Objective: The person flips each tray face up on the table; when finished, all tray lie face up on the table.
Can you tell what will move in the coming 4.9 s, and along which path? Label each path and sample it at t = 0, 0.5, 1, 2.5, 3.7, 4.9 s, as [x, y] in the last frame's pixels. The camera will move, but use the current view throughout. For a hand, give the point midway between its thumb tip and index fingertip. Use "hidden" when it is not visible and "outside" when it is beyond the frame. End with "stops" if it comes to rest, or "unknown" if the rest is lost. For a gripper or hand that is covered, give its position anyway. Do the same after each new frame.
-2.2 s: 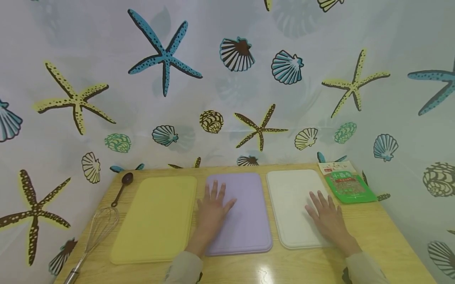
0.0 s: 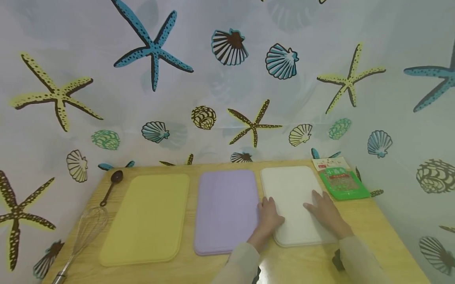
white tray: [297, 204] [297, 204] [299, 204] [301, 200] [301, 194] [301, 187]
left hand: [261, 202] [261, 202] [261, 203] [260, 200] [270, 221] [282, 212]
right hand: [290, 192] [290, 193] [297, 189] [305, 177] [300, 167] [290, 160]

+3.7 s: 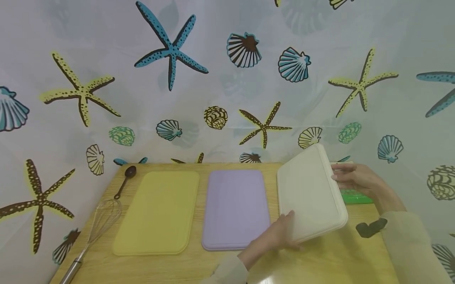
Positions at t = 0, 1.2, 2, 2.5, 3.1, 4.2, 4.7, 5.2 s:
white tray: [309, 195] [309, 188] [301, 184] [299, 185] [297, 186] [296, 191] [293, 192] [291, 194]
left hand: [278, 220] [290, 212] [291, 196] [289, 188] [287, 185] [281, 188] [272, 190] [264, 189]
right hand: [308, 168] [299, 161] [285, 159] [280, 159] [277, 159] [272, 161] [279, 169] [292, 197]

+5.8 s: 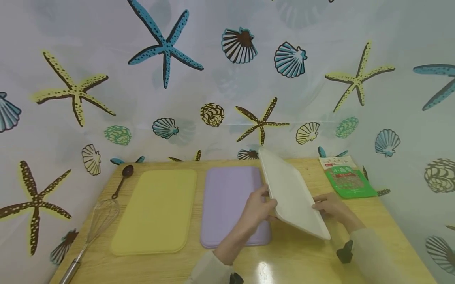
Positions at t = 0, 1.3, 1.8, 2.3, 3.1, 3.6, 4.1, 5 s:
white tray: [291, 194] [305, 200] stops
left hand: [260, 188] [263, 201] [263, 202] [262, 208] [260, 207] stops
right hand: [293, 197] [311, 194] [313, 192] [315, 192] [316, 191] [315, 190] [316, 191] [316, 193]

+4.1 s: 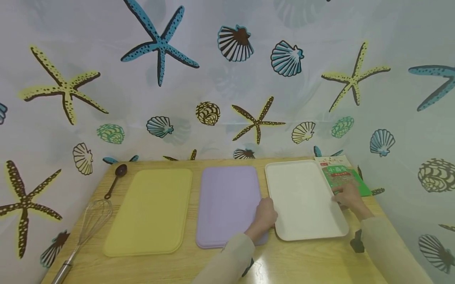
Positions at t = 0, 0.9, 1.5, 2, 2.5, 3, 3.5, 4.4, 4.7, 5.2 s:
left hand: [255, 204] [254, 205] [254, 198] [222, 188] [202, 191] [200, 197] [199, 199] [198, 198] [200, 200] [204, 214]
right hand: [311, 191] [311, 193] [306, 186] [279, 183] [254, 186] [240, 190] [237, 196] [245, 185] [246, 180] [246, 178]

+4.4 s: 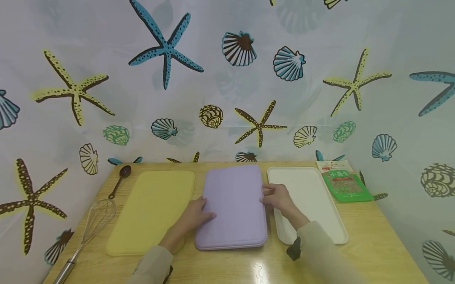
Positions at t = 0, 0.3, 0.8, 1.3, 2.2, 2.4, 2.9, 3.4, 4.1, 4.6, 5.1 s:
purple tray: [232, 207] [233, 206] [234, 205] [235, 203] [236, 198] [237, 197] [239, 195] [241, 190] [234, 191] [233, 190] [228, 190]
left hand: [200, 200] [202, 202] [206, 215] [206, 224] [207, 226] [209, 226] [215, 225] [223, 214] [224, 192] [222, 191] [212, 191]
right hand: [247, 187] [248, 182] [248, 181] [246, 181] [243, 170] [243, 168] [240, 165] [236, 162] [225, 157] [222, 157] [234, 177]

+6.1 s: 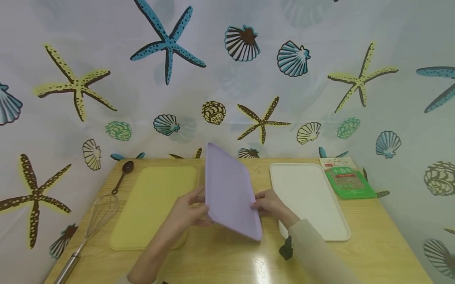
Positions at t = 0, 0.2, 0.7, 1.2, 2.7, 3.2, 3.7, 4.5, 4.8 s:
purple tray: [231, 192] [232, 195] [234, 199] stops
left hand: [197, 191] [198, 191] [194, 191] [195, 199] [192, 202] [193, 201] [185, 197] [137, 196] [137, 196]
right hand: [238, 196] [242, 197] [247, 197] [252, 195] [251, 191] [251, 192] [247, 184] [186, 193] [179, 194]

